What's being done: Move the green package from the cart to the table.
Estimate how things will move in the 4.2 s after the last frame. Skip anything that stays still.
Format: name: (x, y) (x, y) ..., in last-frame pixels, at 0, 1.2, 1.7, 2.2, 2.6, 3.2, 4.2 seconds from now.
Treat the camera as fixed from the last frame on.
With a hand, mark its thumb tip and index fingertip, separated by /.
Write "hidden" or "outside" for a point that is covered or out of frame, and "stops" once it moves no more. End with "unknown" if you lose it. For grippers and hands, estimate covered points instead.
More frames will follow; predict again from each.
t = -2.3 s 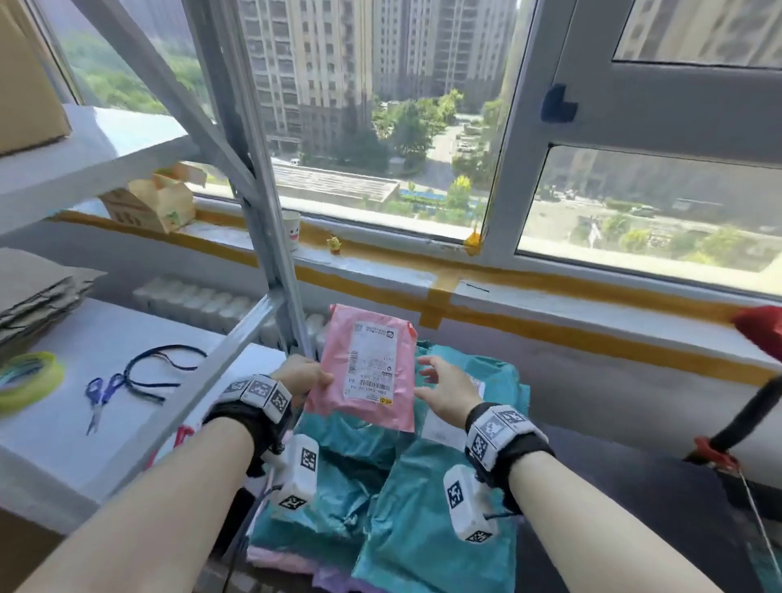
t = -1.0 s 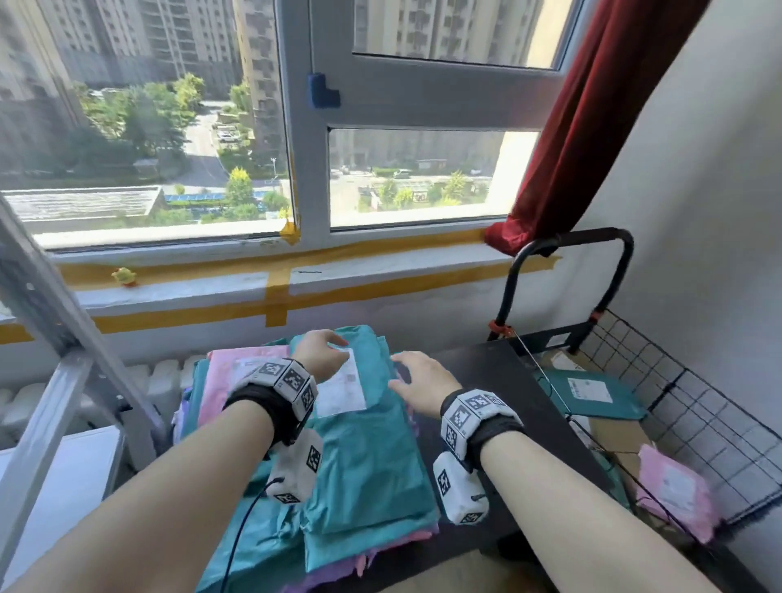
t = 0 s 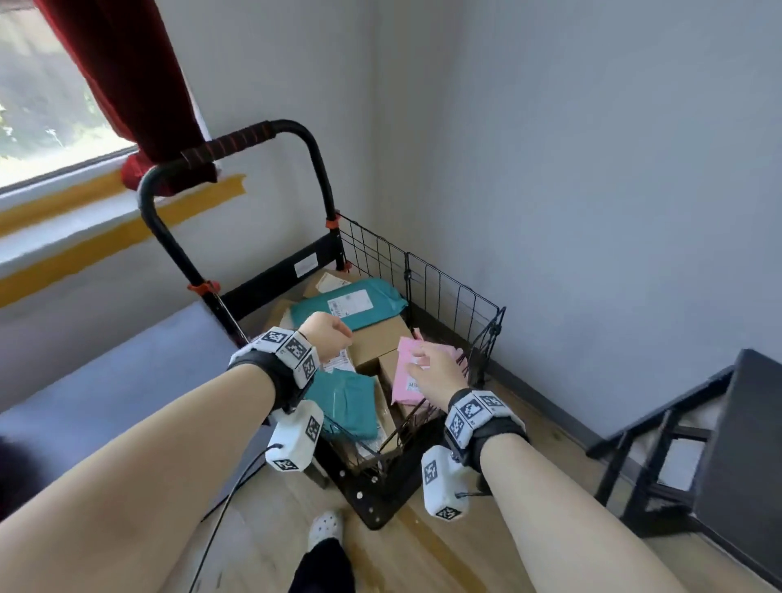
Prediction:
pink mailer with white label: (418, 369) (419, 367) (401, 348) (366, 289) (241, 306) outside outside
left hand: (350, 341)/(353, 341) (396, 364)/(396, 369) (391, 338)/(389, 346) (348, 283)/(347, 282) (227, 330)/(196, 296) outside outside
right hand: (407, 363)/(410, 352) (425, 387)/(445, 379) (408, 360)/(416, 357) (376, 305)/(386, 295) (270, 324)/(283, 301) outside outside

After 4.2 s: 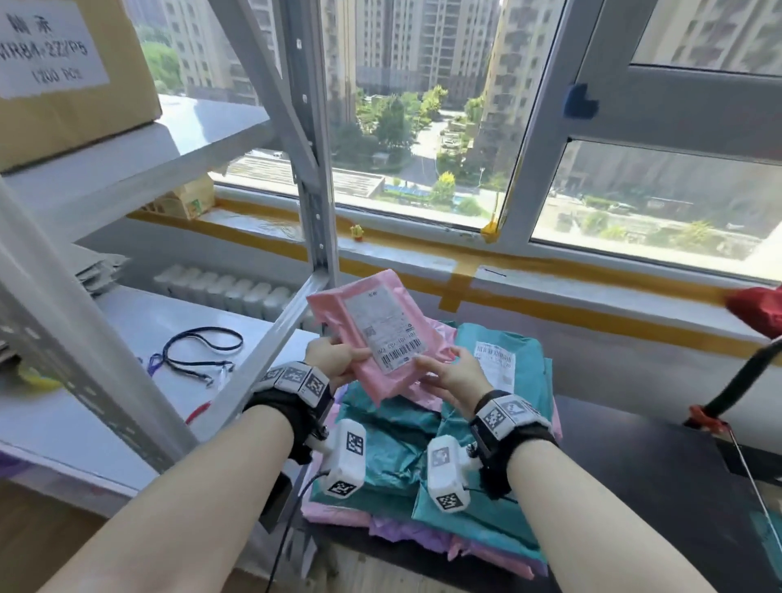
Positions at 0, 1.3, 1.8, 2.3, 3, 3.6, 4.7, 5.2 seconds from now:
pink mailer with white label: (376, 333) (355, 456) (353, 458) (349, 455) (366, 467) (368, 472) (359, 464) (359, 461)
left hand: (372, 357)/(363, 353) (322, 425)/(315, 441) (306, 430)/(303, 429) (302, 431)/(304, 434) (342, 448)/(328, 447) (348, 453)/(324, 450) (330, 431)/(322, 437) (331, 433)/(323, 439)
right hand: (413, 360)/(433, 350) (411, 446)/(445, 403) (433, 448)/(440, 413) (433, 446)/(441, 415) (418, 466)/(424, 435) (415, 474)/(418, 442) (416, 447)/(414, 429) (411, 444)/(409, 423)

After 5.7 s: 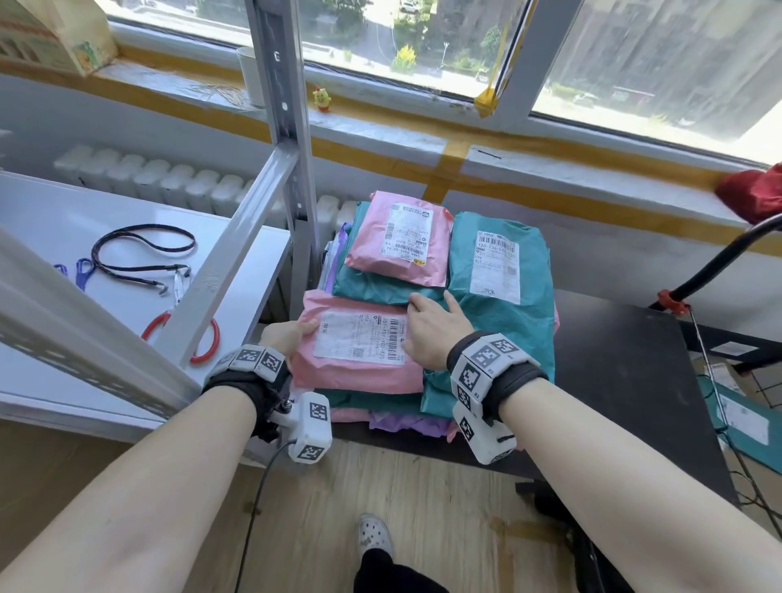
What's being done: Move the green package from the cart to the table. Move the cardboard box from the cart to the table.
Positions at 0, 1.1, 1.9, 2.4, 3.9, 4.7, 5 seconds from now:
pink mailer with white label: (358, 344) (371, 357) (364, 353) stops
long green mailer with label: (743, 423) (743, 423) (743, 423) (743, 423) (735, 421) outside outside
left hand: (327, 315)/(311, 335) (333, 328)/(319, 319) (696, 492)/(688, 481) outside (720, 385)/(712, 380) outside outside
right hand: (404, 334)/(407, 316) (422, 350)/(419, 306) (763, 575)/(771, 535) outside (740, 445)/(738, 443) outside outside

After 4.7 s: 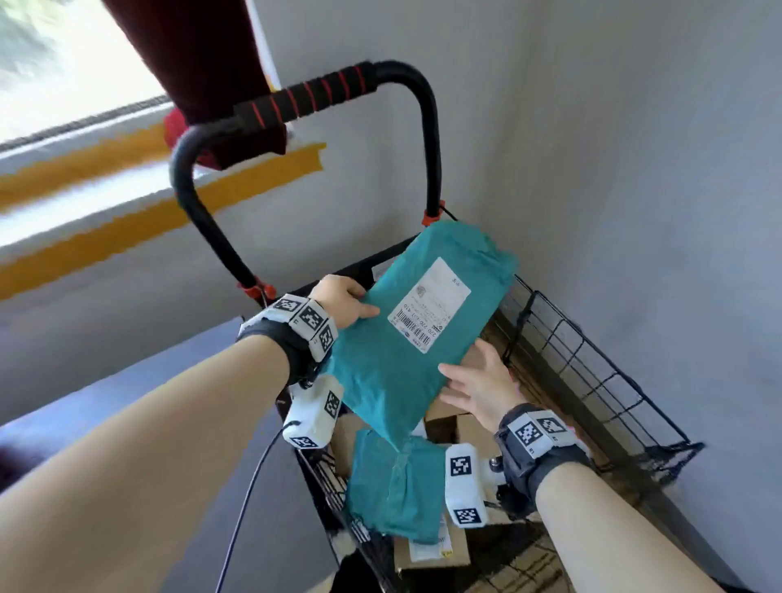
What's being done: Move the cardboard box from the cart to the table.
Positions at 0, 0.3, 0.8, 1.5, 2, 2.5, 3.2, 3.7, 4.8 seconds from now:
long green mailer with label: (418, 328) (311, 365) outside outside outside outside stops
plain pink mailer: (522, 403) (522, 403) (522, 403) (522, 403) (522, 403) (522, 403) (522, 403) (522, 403) (520, 381)
left hand: (377, 309)/(364, 296) (231, 372)/(223, 370) outside outside outside outside (433, 392)/(442, 386) (459, 377)/(467, 378) (442, 390)/(449, 389)
right hand: (437, 369)/(451, 339) (358, 416)/(372, 335) outside outside outside (119, 527)/(147, 481) (519, 431)/(513, 429) (531, 421)/(529, 423) (534, 397)/(534, 397)

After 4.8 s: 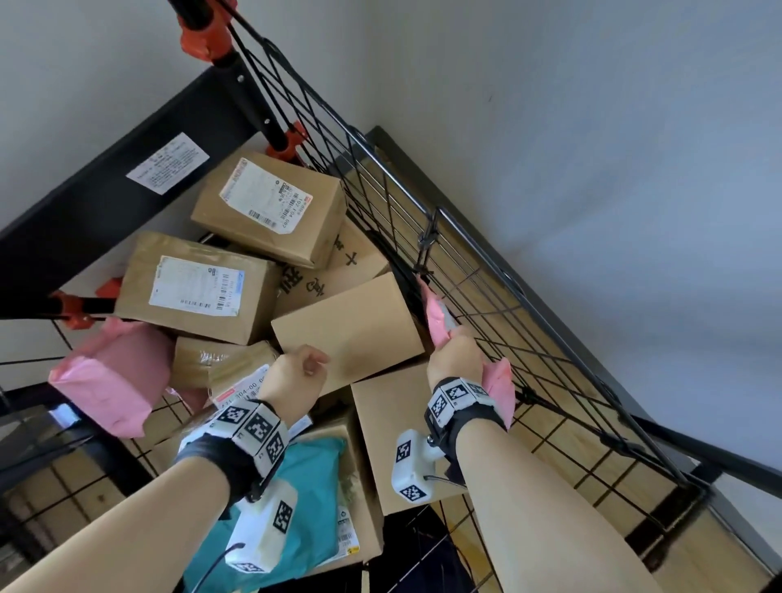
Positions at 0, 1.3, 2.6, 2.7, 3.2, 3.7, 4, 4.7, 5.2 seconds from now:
plain pink mailer: (436, 315) outside hidden hidden hidden hidden hidden hidden hidden
left hand: (319, 365)/(329, 360) outside unknown
right hand: (454, 342)/(455, 337) outside unknown

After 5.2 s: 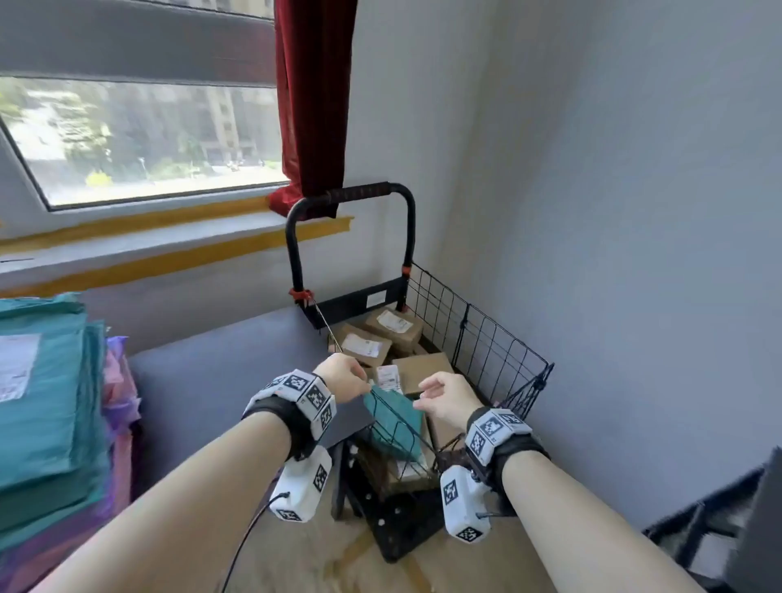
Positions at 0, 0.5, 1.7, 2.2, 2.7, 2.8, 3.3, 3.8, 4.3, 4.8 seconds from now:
small taped green package: (393, 423) (393, 423) (391, 410) (391, 421) (412, 375) (416, 370) (421, 358) (420, 348) (424, 331) (417, 314)
small boxy pink package: hidden (329, 363) (329, 363) (329, 363) (329, 363) (329, 363) (327, 355) (328, 355) (357, 318) (356, 316)
left hand: (370, 383)/(366, 382) (423, 360)/(419, 363) (404, 420)/(393, 430) (398, 431)/(383, 441) (378, 377)/(364, 381) (372, 367)/(358, 371) (344, 357)/(323, 358) (347, 358)/(323, 358) (375, 323)/(351, 322) (387, 324)/(357, 327)
right hand: (413, 404)/(420, 392) (473, 358)/(474, 348) (414, 397)/(400, 391) (406, 414)/(395, 410) (422, 367)/(416, 364) (426, 362)/(421, 359) (431, 353)/(427, 350) (428, 339)/(427, 346) (439, 329)/(434, 330) (432, 311)/(424, 311)

